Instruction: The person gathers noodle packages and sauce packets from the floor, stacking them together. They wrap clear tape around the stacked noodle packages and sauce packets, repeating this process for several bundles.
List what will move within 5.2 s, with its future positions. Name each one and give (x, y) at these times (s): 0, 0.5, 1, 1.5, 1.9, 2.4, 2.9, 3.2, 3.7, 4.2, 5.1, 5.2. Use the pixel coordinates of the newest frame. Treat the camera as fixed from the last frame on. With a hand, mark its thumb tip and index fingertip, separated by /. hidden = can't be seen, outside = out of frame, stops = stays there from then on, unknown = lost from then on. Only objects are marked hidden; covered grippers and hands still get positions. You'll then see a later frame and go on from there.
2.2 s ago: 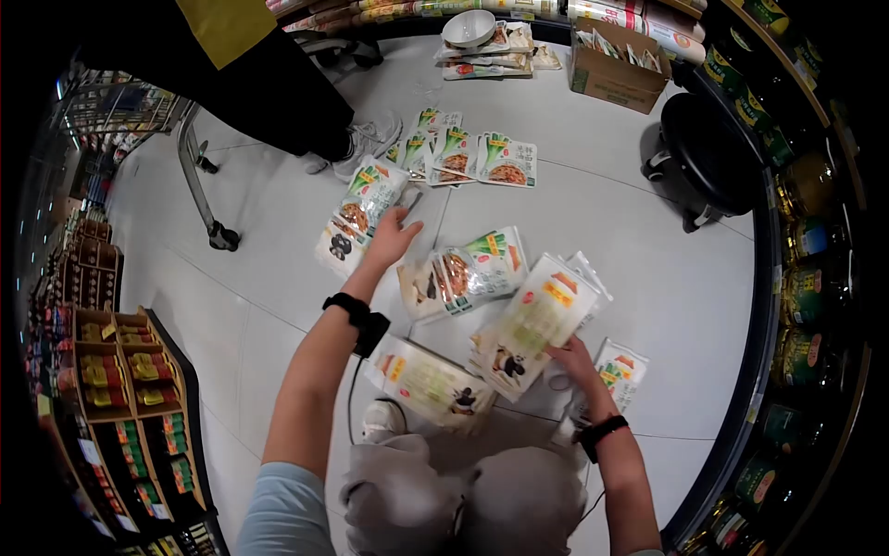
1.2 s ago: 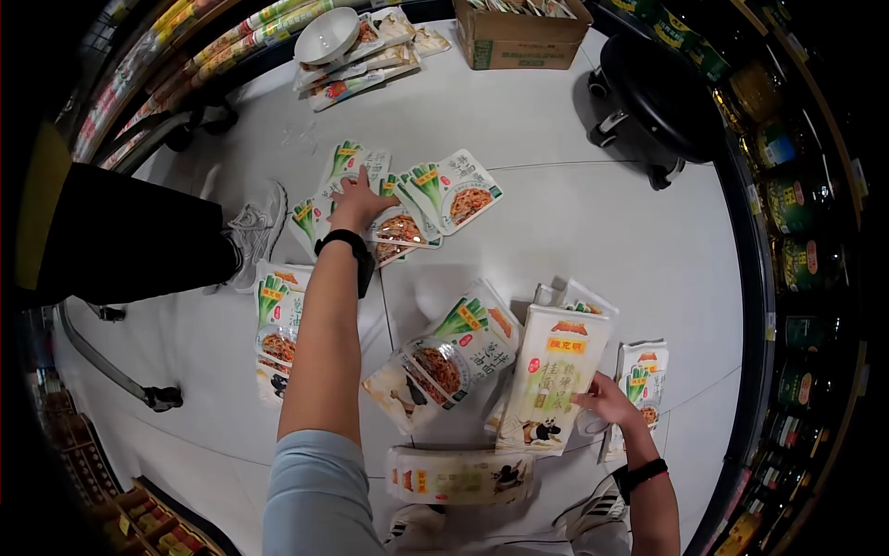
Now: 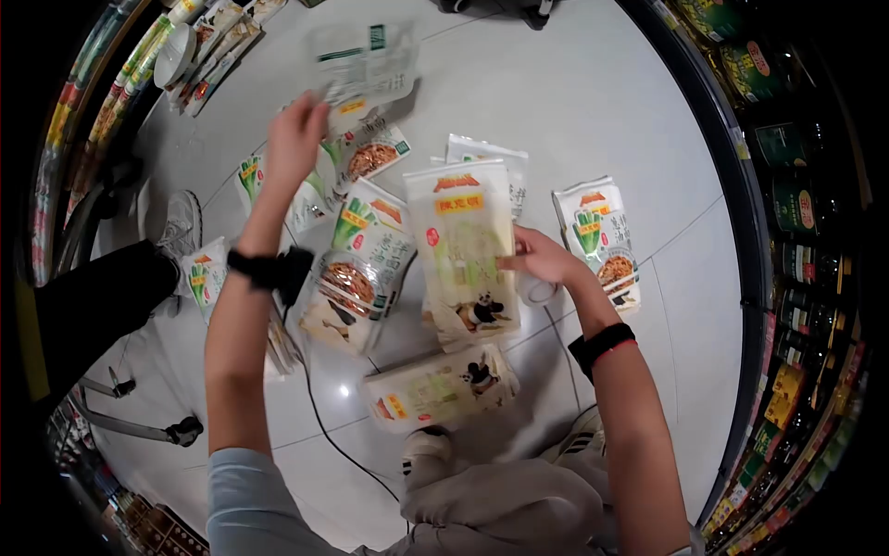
white noodle package with panda print: (465, 250) (500, 230) (502, 358) (465, 358) (470, 357) stops
pair of scallion sauce packets: (364, 69) (544, 353) (485, 385) (455, 374) (481, 369) (480, 361) (476, 355) stops
roll of clear tape: (538, 288) (563, 318) (561, 382) (547, 388) (541, 383) (539, 382) (538, 375) (538, 356) (534, 361) (538, 366) (548, 377) (539, 390)
taped noodle and sauce bundle: (358, 267) (358, 267) (358, 267) (358, 267) (358, 267) (359, 259) (381, 262) (382, 276) stops
left hand: (314, 109)/(305, 119) (424, 357)/(466, 352) (427, 399)/(442, 376) (414, 371)/(412, 354) (442, 354)/(439, 340) (307, 311)/(288, 305) (376, 318)/(354, 309) (404, 359)/(400, 354) (426, 358)/(424, 366) (504, 394)/(495, 378) (502, 393)/(504, 392) (499, 396)/(499, 396)
right hand: (497, 258)/(485, 228) (536, 296)/(519, 277) (533, 367)/(515, 340) (524, 368)/(522, 343) (514, 358)/(513, 339) (516, 358)/(508, 348) (512, 352)/(506, 347) (510, 332)/(507, 333) (514, 344)/(506, 335) (521, 376)/(532, 367) (531, 373)/(535, 364) (529, 373)/(527, 363)

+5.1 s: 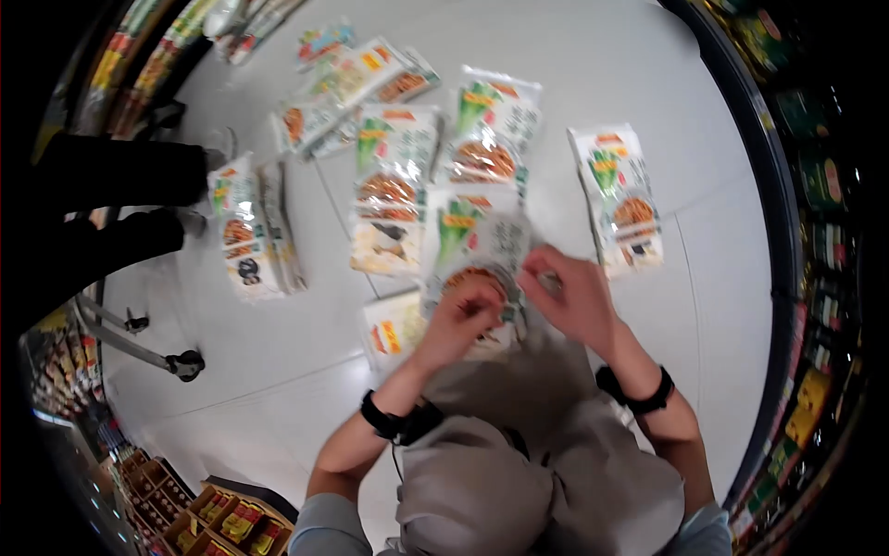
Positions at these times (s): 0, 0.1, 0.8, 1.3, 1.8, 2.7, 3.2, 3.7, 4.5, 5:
roll of clear tape: (547, 282) (538, 304) (540, 310) (589, 313) (562, 321) (576, 314) (587, 285) (573, 277) (560, 281) (560, 274)
left hand: (497, 306)/(498, 305) (492, 309)/(492, 307) (488, 303)/(488, 299) (373, 266)/(376, 272) (435, 296)/(432, 295) (413, 297)/(408, 298) (315, 257)/(320, 262) (353, 255)/(355, 255) (383, 272)/(387, 254) (413, 252)/(411, 264)
right hand: (527, 273)/(534, 265) (527, 280)/(527, 272) (533, 314)/(527, 276) (569, 296)/(556, 283) (537, 296)/(521, 277) (557, 299)/(550, 287) (563, 270)/(563, 271) (549, 263)/(550, 263) (538, 266)/(534, 261) (539, 250)/(528, 247)

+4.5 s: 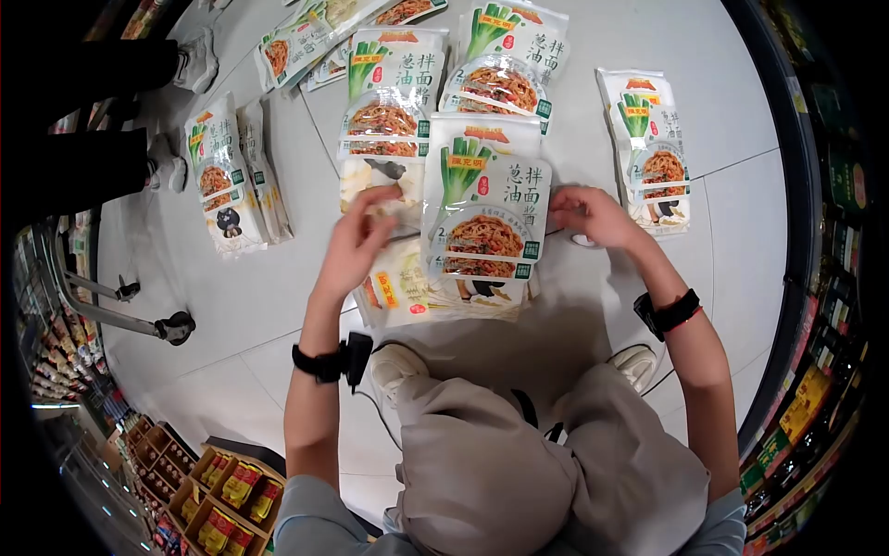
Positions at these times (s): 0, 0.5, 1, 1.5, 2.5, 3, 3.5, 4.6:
white noodle package with panda print: (481, 210) (481, 210) (501, 222) (578, 194) (598, 245) (574, 247) (395, 288) (502, 409)
pair of scallion sauce packets: (489, 208) (489, 208) (507, 220) (579, 209) (606, 258) (579, 283) hidden hidden
roll of clear tape: (583, 235) (583, 227) hidden hidden hidden hidden (661, 225) (612, 231)
left hand: (377, 217)/(382, 196) (413, 193)/(410, 208) (442, 204)/(446, 219) (472, 234)/(494, 227) (485, 242)/(521, 227) (508, 280)/(533, 228) (453, 248)/(467, 270) (575, 412)/(574, 454)
right hand: (559, 215)/(554, 209) (561, 198)/(547, 193) (535, 208)/(523, 203) (612, 212)/(584, 191) (610, 251)/(582, 230) (604, 287)/(593, 244) (631, 272)/(628, 246) (564, 263)/(559, 255)

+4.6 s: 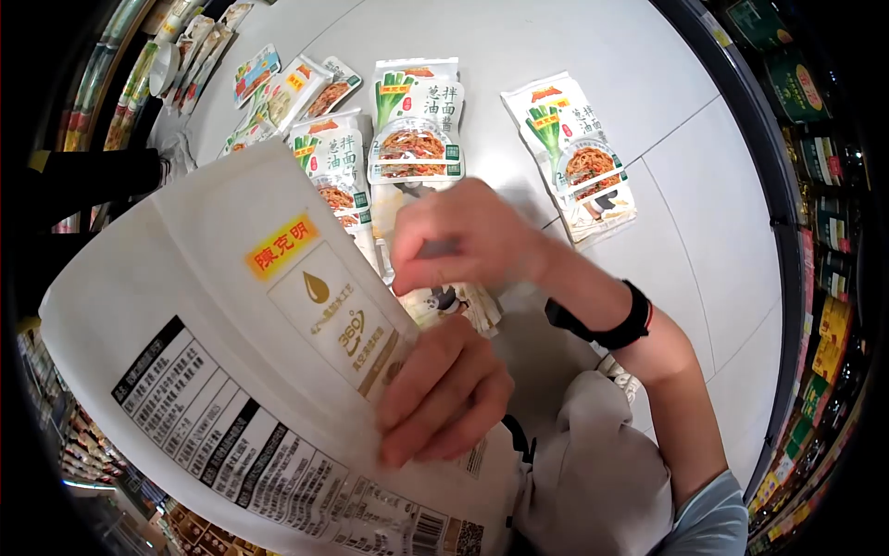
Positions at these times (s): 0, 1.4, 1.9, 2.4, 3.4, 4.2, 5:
white noodle package with panda print: (278, 361) (483, 260) (471, 270) (428, 250) (443, 279) (480, 264) (457, 281)
pair of scallion sauce packets: hidden hidden hidden (444, 240) (444, 277) hidden hidden
roll of clear tape: (442, 250) hidden (518, 294) (489, 294) (532, 287) (525, 287) (593, 282)
left hand: (370, 384)/(379, 418) (525, 298)/(522, 335) (451, 326)/(459, 336) (417, 304)/(407, 291) (395, 298)/(405, 279) (471, 283)/(458, 245) (423, 299)/(424, 265)
right hand: (399, 287)/(400, 282) (536, 233)/(511, 212) (495, 233)/(479, 222) (421, 257)/(468, 206) (509, 270)/(509, 259) (481, 251)/(499, 217) (566, 264)/(573, 269)

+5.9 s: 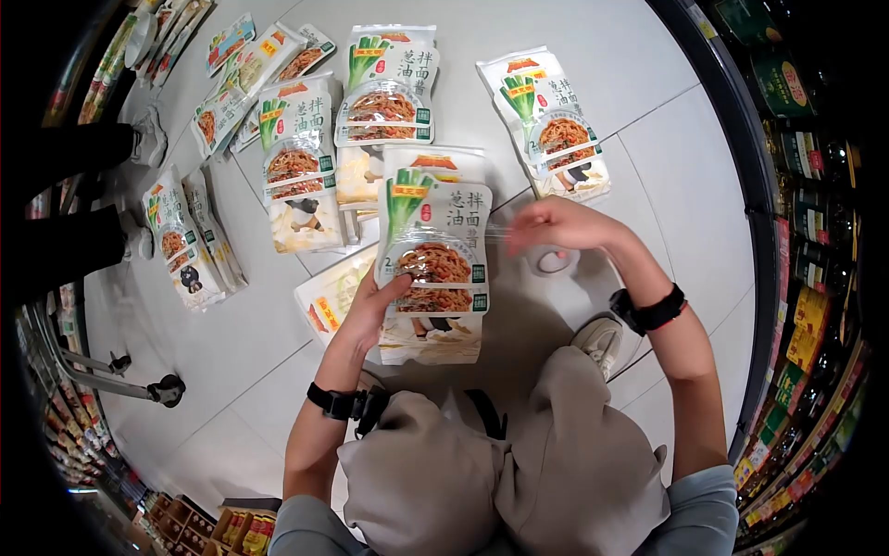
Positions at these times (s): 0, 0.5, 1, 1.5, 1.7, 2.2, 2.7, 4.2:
white noodle package with panda print: (432, 254) (456, 252) (446, 251) (390, 250) (402, 251) (426, 263) (461, 254) (424, 227)
pair of scallion sauce packets: (435, 243) (444, 266) (430, 246) (418, 230) (426, 276) (429, 258) (447, 278) (425, 217)
roll of clear tape: (551, 260) (534, 262) (515, 265) (518, 244) (471, 257) (507, 269) hidden (513, 292)
left hand: (410, 274)/(408, 247) (386, 285)/(419, 251) (433, 269)/(422, 232) (358, 272)/(400, 242) (399, 251)/(430, 251) (404, 276)/(401, 253) (386, 297)/(409, 241) (407, 259)/(408, 229)
right hand: (513, 234)/(511, 237) (476, 235)/(454, 191) (459, 232)/(454, 218) (494, 229)/(476, 206) (432, 248)/(418, 220) (466, 241)/(476, 247) (449, 246)/(451, 242) (469, 264)/(465, 251)

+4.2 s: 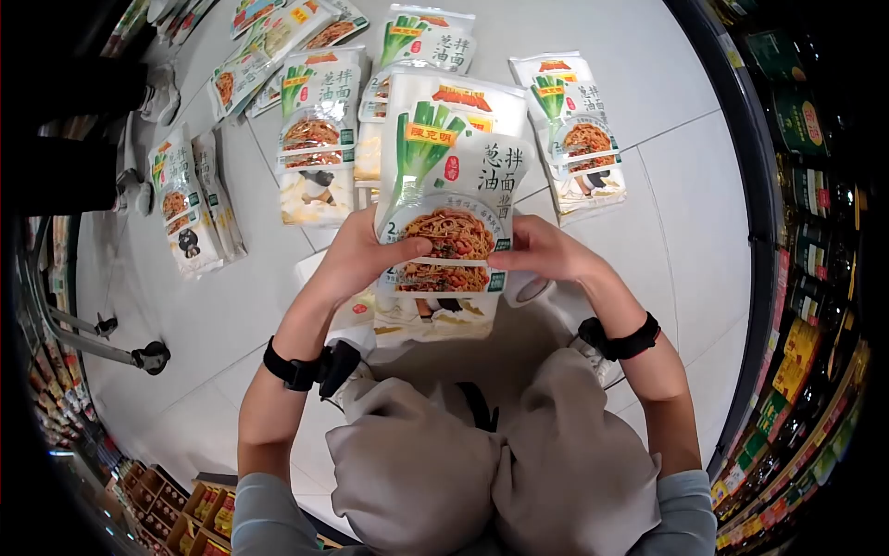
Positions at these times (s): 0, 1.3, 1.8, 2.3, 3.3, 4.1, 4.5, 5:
white noodle package with panda print: (447, 211) (451, 207) (446, 216) (455, 222) (459, 219) (454, 220) (457, 213) (461, 223)
roll of clear tape: (528, 288) hidden hidden (536, 193) (531, 217) (499, 269) (539, 279) (532, 266)
left hand: (430, 241)/(432, 211) (431, 228)/(436, 219) (427, 240)/(423, 222) (438, 237)/(474, 217) (477, 223)/(489, 210) (476, 225)/(491, 211) (472, 259)/(491, 220) (389, 204)/(380, 155)
right hand: (489, 254)/(483, 241) (449, 225)/(434, 200) (482, 200)/(482, 199) (505, 211)/(502, 208) (504, 228)/(499, 219) (485, 232)/(483, 233) (513, 237)/(517, 236) (516, 232)/(501, 205)

